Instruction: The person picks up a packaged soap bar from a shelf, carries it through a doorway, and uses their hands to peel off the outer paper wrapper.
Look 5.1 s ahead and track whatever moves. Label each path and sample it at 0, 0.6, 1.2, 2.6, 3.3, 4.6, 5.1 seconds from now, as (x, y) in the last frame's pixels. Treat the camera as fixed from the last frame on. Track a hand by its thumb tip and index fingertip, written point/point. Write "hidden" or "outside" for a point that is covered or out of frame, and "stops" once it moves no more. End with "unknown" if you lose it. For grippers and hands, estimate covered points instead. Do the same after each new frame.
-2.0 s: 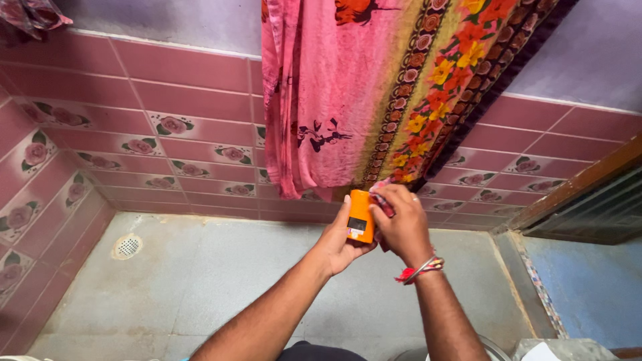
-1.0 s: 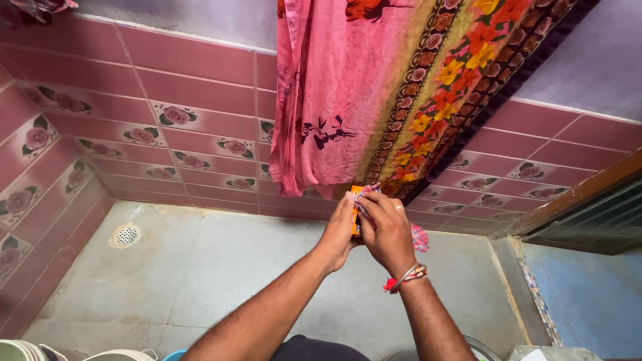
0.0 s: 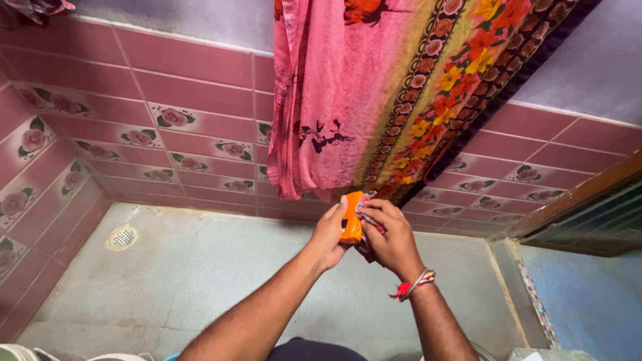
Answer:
orange soap box: (352, 218) (351, 214) (348, 207) (349, 196) (349, 194) (352, 194) (357, 201)
red checked cloth: (369, 229) (369, 230) (360, 237) (374, 196) (417, 230) (417, 235) (421, 234)
left hand: (341, 196)/(359, 199) (343, 192)/(359, 196) (338, 191)/(352, 192) (334, 180)/(344, 182) (328, 177)/(352, 178) (334, 175)/(352, 178) (341, 181)/(362, 180)
right hand: (366, 223)/(363, 210) (366, 220)/(360, 209) (360, 228)/(354, 218) (365, 212)/(363, 202) (359, 220)/(353, 210) (362, 220)/(356, 208) (367, 203)/(363, 190)

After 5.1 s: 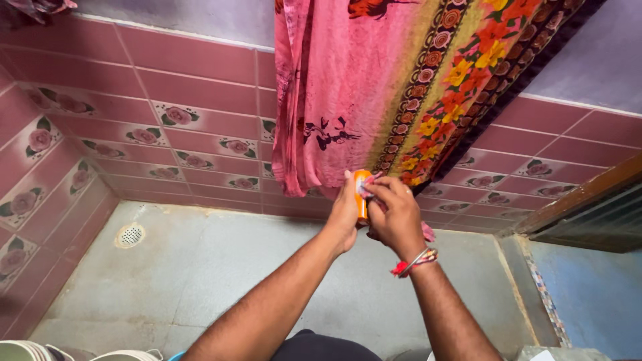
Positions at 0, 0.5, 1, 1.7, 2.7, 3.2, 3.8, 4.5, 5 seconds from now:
orange soap box: (361, 197) (361, 197) (365, 198) (376, 207) (359, 208) (353, 199) (354, 192) (366, 197) (367, 200)
red checked cloth: (425, 231) (427, 224) (428, 228) (389, 192) (381, 221) (375, 236) (378, 189) (395, 215) (442, 253)
left hand: (345, 176)/(366, 175) (347, 175)/(365, 173) (346, 175)/(368, 171) (380, 223)/(383, 201) (361, 186)/(365, 191) (343, 177)/(350, 179) (348, 182)/(350, 181) (364, 192)/(354, 184) (381, 213)/(371, 193)
right hand: (371, 198)/(367, 185) (367, 213)/(361, 201) (374, 204)/(370, 193) (395, 204)/(387, 196) (381, 204)/(377, 191) (378, 214)/(372, 202) (375, 205)/(371, 191) (403, 193)/(399, 183) (389, 211)/(386, 199)

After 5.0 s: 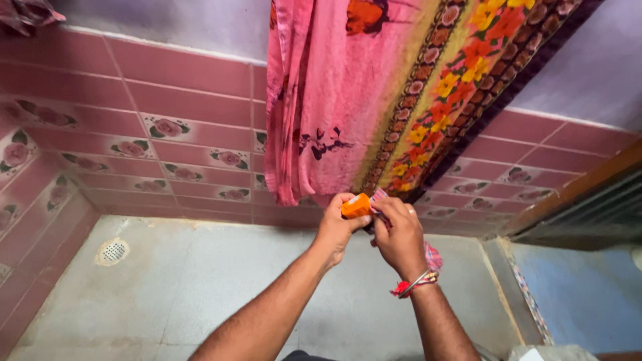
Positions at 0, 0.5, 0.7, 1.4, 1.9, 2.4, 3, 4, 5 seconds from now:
orange soap box: (356, 207) (368, 231) (370, 246) (433, 312) (482, 356) outside outside outside hidden
red checked cloth: (430, 256) (392, 258) (390, 286) (453, 342) outside outside outside outside outside
left hand: (370, 219)/(359, 199) (364, 230)/(355, 218) (363, 237)/(362, 234) (438, 299)/(431, 298) (494, 343)/(485, 342) outside outside/(485, 357) (476, 356)/(465, 351) (471, 328)/(476, 300)
right hand: (378, 217)/(375, 205) (401, 235)/(398, 225) (404, 262)/(404, 252) (484, 325)/(457, 312) outside/(505, 359) outside outside outside outside

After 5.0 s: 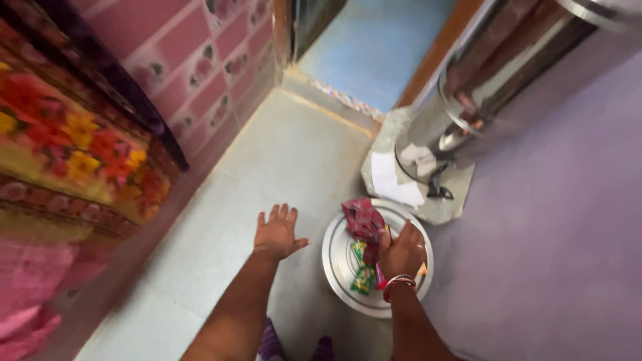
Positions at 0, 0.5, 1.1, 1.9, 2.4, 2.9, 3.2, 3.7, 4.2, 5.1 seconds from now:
left hand: (308, 242)/(293, 208) (295, 140)/(273, 97) (319, 8)/outside outside outside outside outside outside outside outside
right hand: (382, 233)/(407, 223) (334, 128)/(367, 106) (341, 7)/outside outside outside outside outside outside outside outside

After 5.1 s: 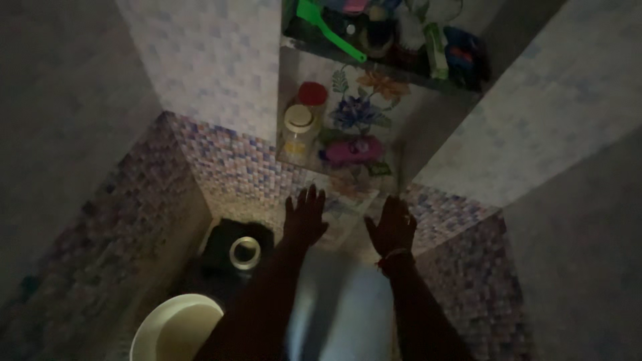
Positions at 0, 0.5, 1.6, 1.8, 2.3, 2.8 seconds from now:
small green wrapped soap bar: (379, 168) (379, 168) hidden hidden (344, 188) (315, 212)
left hand: (327, 225)/(321, 191) (345, 192)/(341, 165) (339, 189)/(340, 184) (340, 192)/(343, 188) (340, 198)/(336, 192) (299, 224)/(296, 221)
right hand: (367, 217)/(392, 196) (362, 186)/(376, 172) (345, 197)/(348, 194) (345, 199)/(347, 199) (342, 193)/(346, 199) (318, 221)/(314, 219)

